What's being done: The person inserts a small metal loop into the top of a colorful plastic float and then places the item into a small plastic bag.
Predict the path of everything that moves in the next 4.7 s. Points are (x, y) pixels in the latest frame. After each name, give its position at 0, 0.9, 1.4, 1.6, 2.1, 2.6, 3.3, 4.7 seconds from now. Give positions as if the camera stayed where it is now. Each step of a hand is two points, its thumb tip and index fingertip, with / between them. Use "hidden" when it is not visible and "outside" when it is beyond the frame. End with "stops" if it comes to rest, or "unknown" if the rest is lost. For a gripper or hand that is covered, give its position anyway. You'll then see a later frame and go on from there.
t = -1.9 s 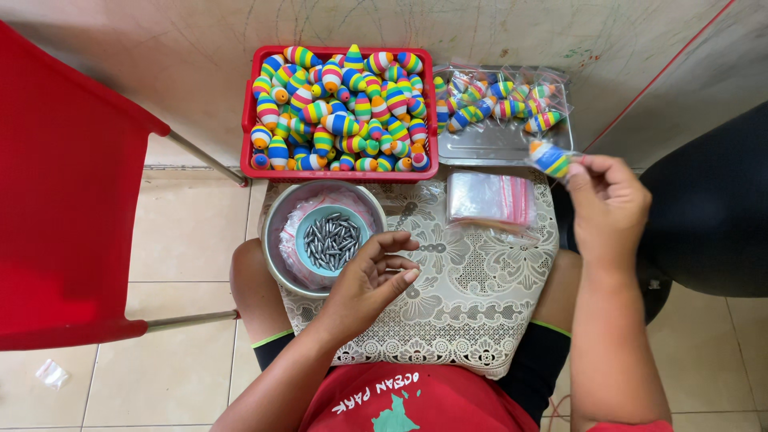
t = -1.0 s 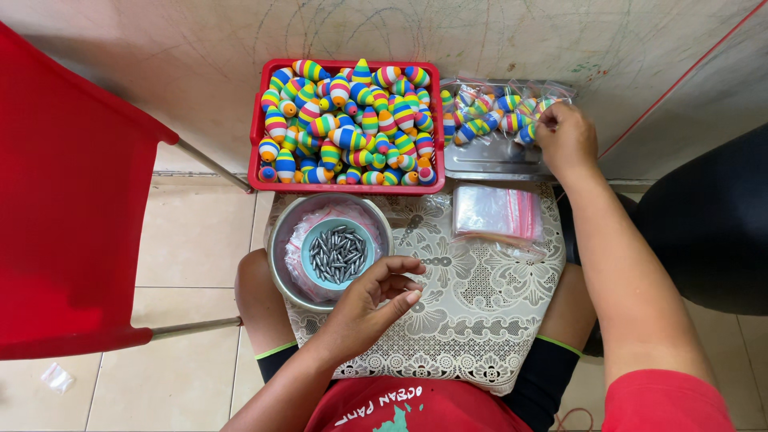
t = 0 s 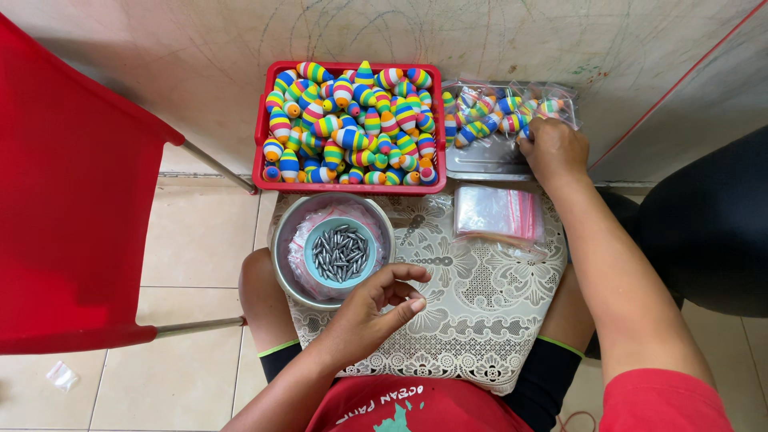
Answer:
left hand: (421, 303)/(427, 277) (421, 307)/(427, 285) (421, 308)/(426, 287) (419, 307)/(424, 286) (417, 307)/(423, 286) (423, 309)/(429, 290) (431, 321)/(437, 303) (399, 312)/(405, 287)
right hand: (526, 141)/(537, 145) (464, 135)/(482, 144) (450, 139)/(466, 148) (446, 134)/(464, 144) (453, 138)/(464, 143) (492, 144)/(502, 138) (472, 136)/(483, 150) (490, 157)/(497, 166)

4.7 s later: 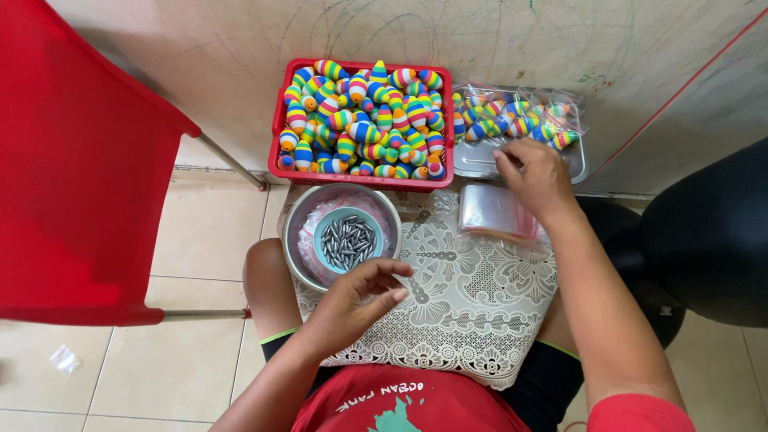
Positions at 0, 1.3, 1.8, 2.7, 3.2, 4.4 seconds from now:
small clear zip bag: hidden hidden hidden (362, 198) (412, 230) (432, 265)
left hand: (405, 295)/(411, 272) (310, 246)/(307, 230) (308, 231)/(305, 225) (344, 211)/(350, 198) (406, 245)/(399, 206) (426, 283)/(423, 258)
right hand: (498, 155)/(504, 164) (420, 284)/(420, 288) (424, 285)/(422, 289) (435, 277)/(429, 280) (428, 224)/(423, 222) (443, 272)/(440, 268)

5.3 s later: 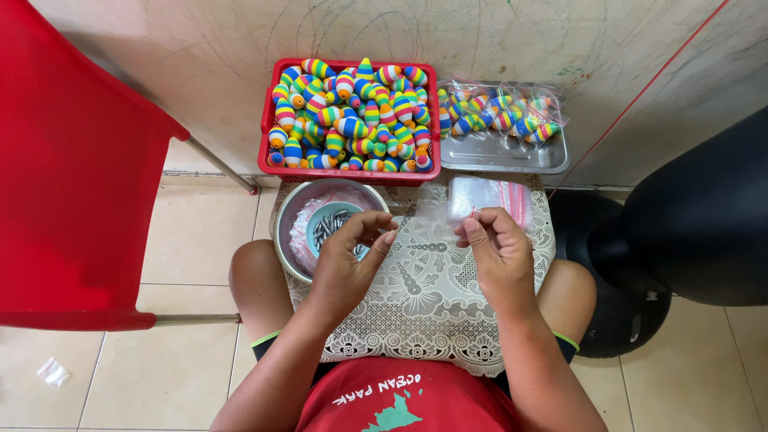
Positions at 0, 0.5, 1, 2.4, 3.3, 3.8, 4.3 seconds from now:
small clear zip bag: (439, 218) (440, 201) (444, 238) (427, 245) (421, 255) (406, 246) (373, 227)
left hand: (392, 236)/(391, 216) (448, 264)/(462, 207) (446, 256)/(451, 223) (410, 239)/(414, 240) (429, 268)/(430, 234) (416, 252)/(412, 227) (392, 236)/(384, 208)
right hand: (469, 220)/(463, 229) (452, 221)/(454, 257) (453, 253)/(475, 225) (447, 257)/(449, 254) (418, 265)/(410, 252) (402, 258)/(395, 243) (388, 227)/(376, 219)

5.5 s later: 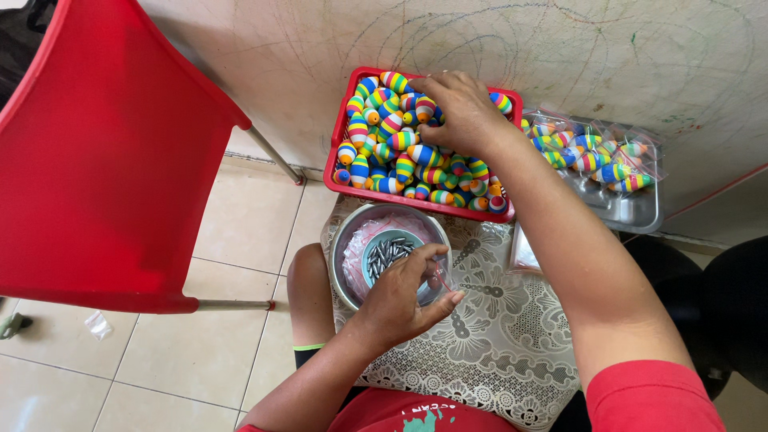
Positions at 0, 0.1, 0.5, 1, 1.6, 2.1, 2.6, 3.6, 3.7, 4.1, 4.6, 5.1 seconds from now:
small clear zip bag: (436, 276) (436, 277) (435, 274) (450, 266) (473, 300) (489, 302) (493, 296) (481, 295) (491, 295) (496, 297) (502, 308) (501, 310)
rainbow striped float: (425, 108) (425, 107) (440, 96) (527, 228) (521, 297) (505, 301) (491, 305) (478, 301) (489, 303) (493, 305) (501, 318) (499, 323)
left hand: (459, 298)/(448, 251) (458, 297)/(443, 256) (454, 287)/(438, 254) (474, 281)/(458, 240) (497, 318)/(496, 273) (510, 318)/(513, 279) (508, 313)/(512, 273) (493, 314)/(479, 275) (482, 296)/(477, 250) (508, 297)/(505, 292) stops
right hand: (423, 127)/(414, 84) (423, 124)/(415, 86) (436, 115)/(431, 75) (532, 236)/(524, 207) (524, 306)/(546, 276) (515, 308)/(532, 291) (506, 302)/(507, 300) (514, 305)/(507, 304) (516, 306)/(510, 305) (519, 310)/(514, 312) (518, 306)/(515, 308) (509, 304)/(508, 312)

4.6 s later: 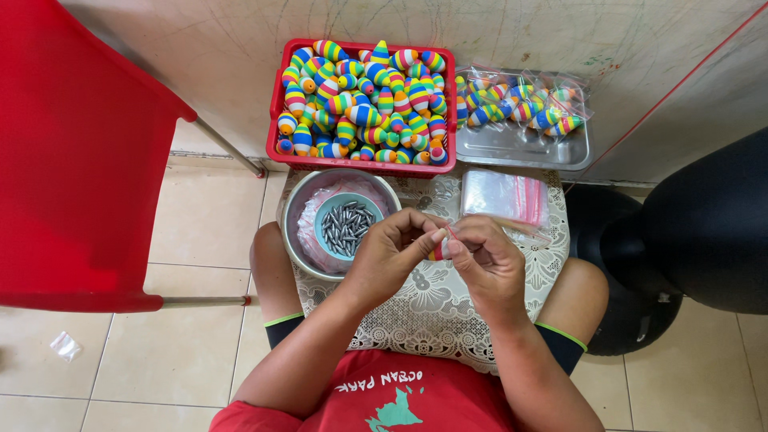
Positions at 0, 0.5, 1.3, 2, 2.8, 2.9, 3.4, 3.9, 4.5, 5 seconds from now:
small clear zip bag: (440, 245) (437, 245) (435, 247) (430, 236) (424, 241) stops
rainbow striped float: (436, 250) (431, 252) (429, 254) (417, 238) (414, 244) (413, 245) (415, 245) stops
right hand: (453, 239)/(451, 242) (443, 237)/(443, 245) (442, 241)/(448, 243) (438, 242)/(442, 245) (444, 241)/(444, 241) (442, 242)/(443, 243) (443, 245)/(441, 249) (442, 245)/(441, 250) (441, 247)/(438, 254) (449, 247)/(445, 255)

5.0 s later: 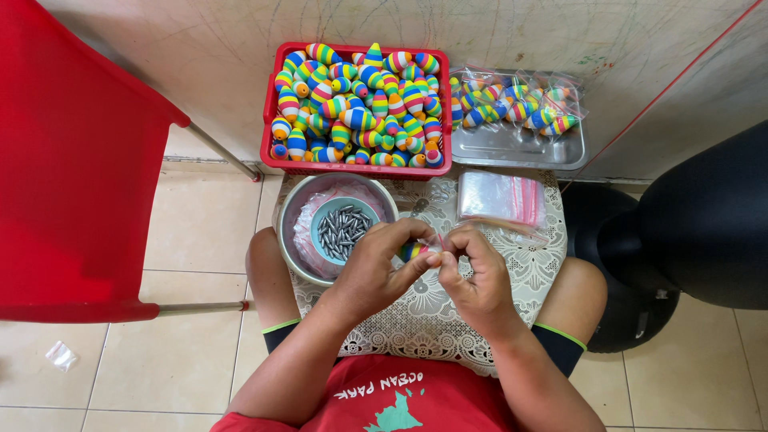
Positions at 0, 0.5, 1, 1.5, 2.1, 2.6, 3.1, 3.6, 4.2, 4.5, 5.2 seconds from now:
small clear zip bag: (424, 248) (426, 242) (429, 247) (427, 246) (419, 257) (428, 259) (511, 188) (471, 128) (462, 120) (464, 119) (457, 130)
rainbow striped float: (416, 251) (418, 244) (422, 248) (419, 246) (411, 258) (424, 259) (508, 188) (468, 131) (459, 124) (460, 122) (456, 131)
left hand: (439, 250)/(431, 240) (433, 235)/(432, 238) (441, 242)/(436, 244) (435, 235)/(431, 241) (422, 247)/(419, 254) (437, 262)/(433, 251) (429, 258)/(425, 231) (427, 261)/(427, 238) (425, 261)/(425, 237) (426, 261)/(426, 238) (427, 268)/(425, 243)
right hand: (447, 251)/(443, 259) (446, 249)/(444, 253) (450, 255)/(451, 264) (447, 256)/(445, 270) (445, 269)/(436, 273) (449, 262)/(447, 264) (537, 188)/(535, 184) (478, 121)/(477, 124) (456, 125)/(466, 115) (457, 124)/(472, 110) (456, 141)/(465, 145)

